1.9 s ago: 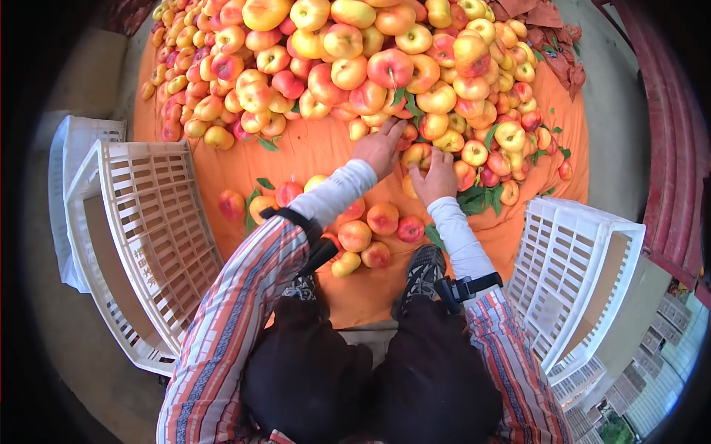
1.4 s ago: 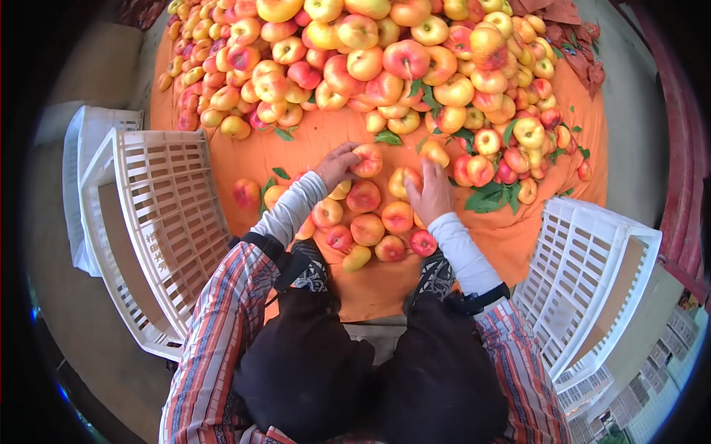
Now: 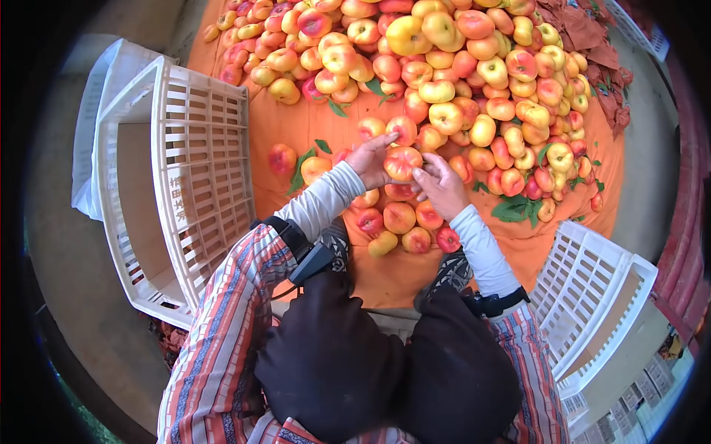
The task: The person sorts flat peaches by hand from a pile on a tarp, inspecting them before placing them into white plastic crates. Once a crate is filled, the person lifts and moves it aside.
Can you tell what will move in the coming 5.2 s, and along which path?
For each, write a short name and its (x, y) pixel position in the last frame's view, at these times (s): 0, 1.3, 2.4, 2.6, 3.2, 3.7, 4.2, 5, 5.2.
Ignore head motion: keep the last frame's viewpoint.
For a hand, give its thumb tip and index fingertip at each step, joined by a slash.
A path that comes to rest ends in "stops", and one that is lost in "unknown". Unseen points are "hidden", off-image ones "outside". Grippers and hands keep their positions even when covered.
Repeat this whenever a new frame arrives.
large yellow-orange flat peach: (446, 118) (366, 95) (345, 161) stops
orange flat peach: (401, 131) (401, 131) (352, 136) (339, 135) (169, 183) hidden hidden hidden hidden
small red-orange flat peach: hidden hidden (367, 110) (369, 112) (345, 119) hidden hidden hidden hidden
yellow blushed flat peach: hidden (341, 59) (341, 59) (341, 59) (341, 59) (370, 119) (374, 125) (368, 153) (324, 182)
red-orange flat peach: hidden (331, 80) (331, 80) (331, 80) (331, 80) (334, 84) (338, 89) (316, 192) (312, 214)
left hand: (395, 133)/(410, 137) (147, 187)/(145, 155) (357, 138)/(354, 132) (335, 132)/(342, 128) (149, 197)/(189, 153) (152, 215)/(145, 207) (329, 89)/(324, 72) (321, 162)/(334, 157) (312, 176)/(334, 178)
right hand: (416, 171)/(420, 157) (369, 100)/(388, 105) (364, 119)/(375, 97) (360, 122)/(377, 98) (345, 91)/(347, 56) (367, 130)/(366, 98) (364, 132)/(374, 108) (377, 141)/(364, 140) (320, 195)/(323, 169)

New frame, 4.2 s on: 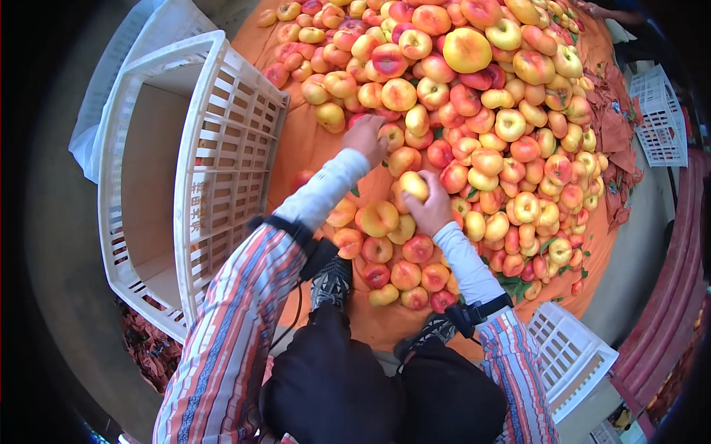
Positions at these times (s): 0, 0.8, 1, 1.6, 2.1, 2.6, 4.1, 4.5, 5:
large yellow-orange flat peach: (378, 218) (378, 218) (378, 218) (378, 218) (423, 214) (452, 269) (488, 282) (487, 278) (471, 269)
yellow blushed flat peach: (413, 186) (406, 218) (358, 236) (151, 220) hidden hidden hidden hidden hidden
red-orange flat peach: (389, 138) (345, 240) (336, 261) (158, 254) hidden hidden hidden hidden hidden
yellow-orange flat peach: hidden hidden hidden hidden hidden hidden (448, 254) (443, 258) (425, 256)
large yellow and pink flat peach: hidden hidden hidden hidden hidden hidden (497, 243) (478, 251) (460, 233)
left hand: (383, 137)/(382, 117) (363, 218)/(373, 212) (351, 230)/(367, 233) (138, 223)/(158, 214) (189, 233)/(195, 201) (442, 232)/(443, 217) (473, 238)/(475, 238) (478, 235)/(474, 249) (451, 234)/(458, 236)
right hand: (406, 194)/(421, 172) (423, 215)/(409, 207) (359, 255)/(364, 227) (406, 207)/(403, 182) (447, 199)/(419, 195) (468, 258)/(453, 253) (497, 258)/(500, 236) (474, 266)/(490, 241) (489, 256)/(477, 248)

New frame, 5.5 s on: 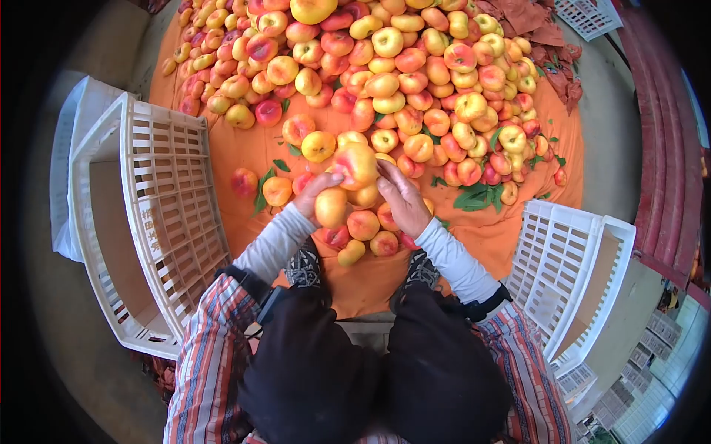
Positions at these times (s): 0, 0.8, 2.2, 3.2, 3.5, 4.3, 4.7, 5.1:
pair of yellow flat peaches: hidden (385, 93) (372, 109) (309, 144) (168, 173) hidden hidden hidden
pair of yellow-orange flat peaches: hidden hidden (424, 127) (309, 186) (180, 219) hidden hidden hidden
pair of red and yellow flat peaches: hidden hidden hidden hidden hidden (358, 86) (401, 103) (417, 137)
left hand: (336, 174)/(354, 175) (133, 272)/(142, 269) (356, 91)/(377, 96) (289, 155)/(323, 147) (146, 184)/(186, 155) (159, 156)/(160, 139) (338, 106)/(342, 89) (347, 116)/(350, 96)
right hand: (382, 179)/(379, 162) (426, 126)/(438, 98) (437, 104)/(414, 105) (308, 194)/(302, 158) (398, 114)/(416, 102) (355, 93)/(368, 71) (395, 88)/(392, 86) (435, 116)/(406, 112)

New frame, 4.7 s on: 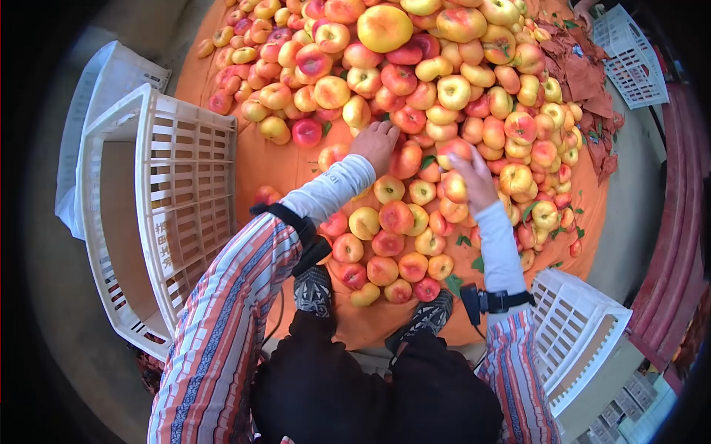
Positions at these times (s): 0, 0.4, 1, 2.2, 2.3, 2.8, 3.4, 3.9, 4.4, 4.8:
pair of red and yellow flat peaches: (455, 170) (462, 210) (435, 215) (129, 250) hidden hidden hidden hidden hidden hidden
orange flat peach: hidden hidden (370, 226) (138, 268) hidden hidden hidden hidden hidden hidden
large red flat peach: (405, 159) (405, 159) (405, 159) (389, 170) (387, 170) (378, 173) (366, 193) (402, 226) (581, 373) (540, 353)
left hand: (385, 148)/(392, 130) (391, 159)/(399, 138) (383, 194)/(393, 205) (121, 252)/(135, 241) (132, 255)/(138, 245) (305, 217)/(318, 202) (340, 202)/(357, 185) (394, 263)/(405, 225) (97, 289)/(125, 211) unknown
right hand: (454, 155)/(449, 147) (485, 192)/(458, 181) (451, 197)/(439, 187) (388, 191)/(399, 164) (381, 186)/(391, 158) (394, 175)/(370, 166) (373, 228)/(387, 186) (404, 271)/(411, 228) (585, 404)/(591, 385) (536, 361)/(542, 358)

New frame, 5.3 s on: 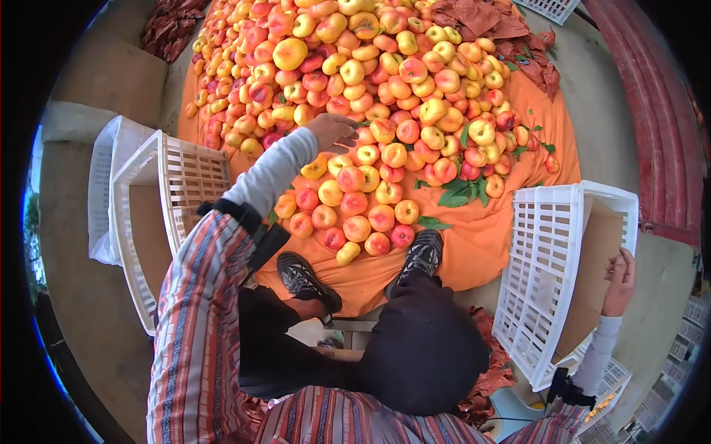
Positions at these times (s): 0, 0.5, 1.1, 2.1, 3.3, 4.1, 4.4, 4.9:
pale yellow flat peach: hidden (369, 153) (354, 153) (348, 165) hidden hidden (338, 167) (338, 167)
bunch of red and yellow flat peaches: hidden hidden hidden (367, 155) (335, 162) (345, 166) (357, 175) (365, 177)
large yellow and red flat peach: hidden (379, 130) (379, 130) (379, 130) (369, 126) (380, 141) (391, 156) (400, 166)
left hand: (353, 129)/(358, 128) (367, 152)/(358, 147) (352, 151)/(349, 142) (364, 157)/(362, 144) (314, 147)/(338, 142) (321, 144)/(352, 143) (341, 153)/(365, 157) (349, 157)/(376, 157)
right hand: (618, 257)/(618, 247) (394, 163)/(414, 165) (384, 172)/(398, 167) (387, 154)/(397, 144) (369, 128)/(374, 118) (380, 157)/(392, 125) (390, 158)/(397, 141) (404, 163)/(405, 154)

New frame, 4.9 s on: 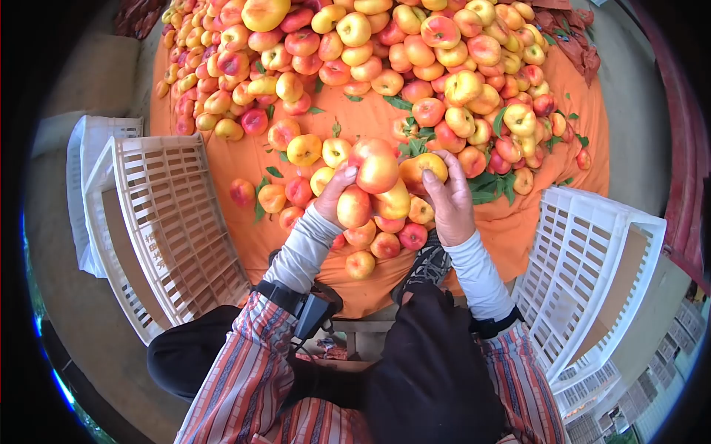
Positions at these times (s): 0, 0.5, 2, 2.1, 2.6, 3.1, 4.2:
bunch of red and yellow flat peaches: (373, 188) (376, 200) (195, 300) (64, 340) (79, 381) (154, 270) hidden
large yellow and red flat peach: (423, 172) (424, 183) (213, 218) hidden (66, 353) hidden hidden
left hand: (350, 163)/(388, 155) (347, 169)/(382, 165) (133, 288)/(169, 212) unknown
right hand: (430, 172)/(431, 154) (449, 175)/(435, 151) (422, 269)/(431, 208) (440, 247)/(462, 196) (431, 223)/(442, 202) (400, 156)/(392, 127) (388, 161)/(393, 137)

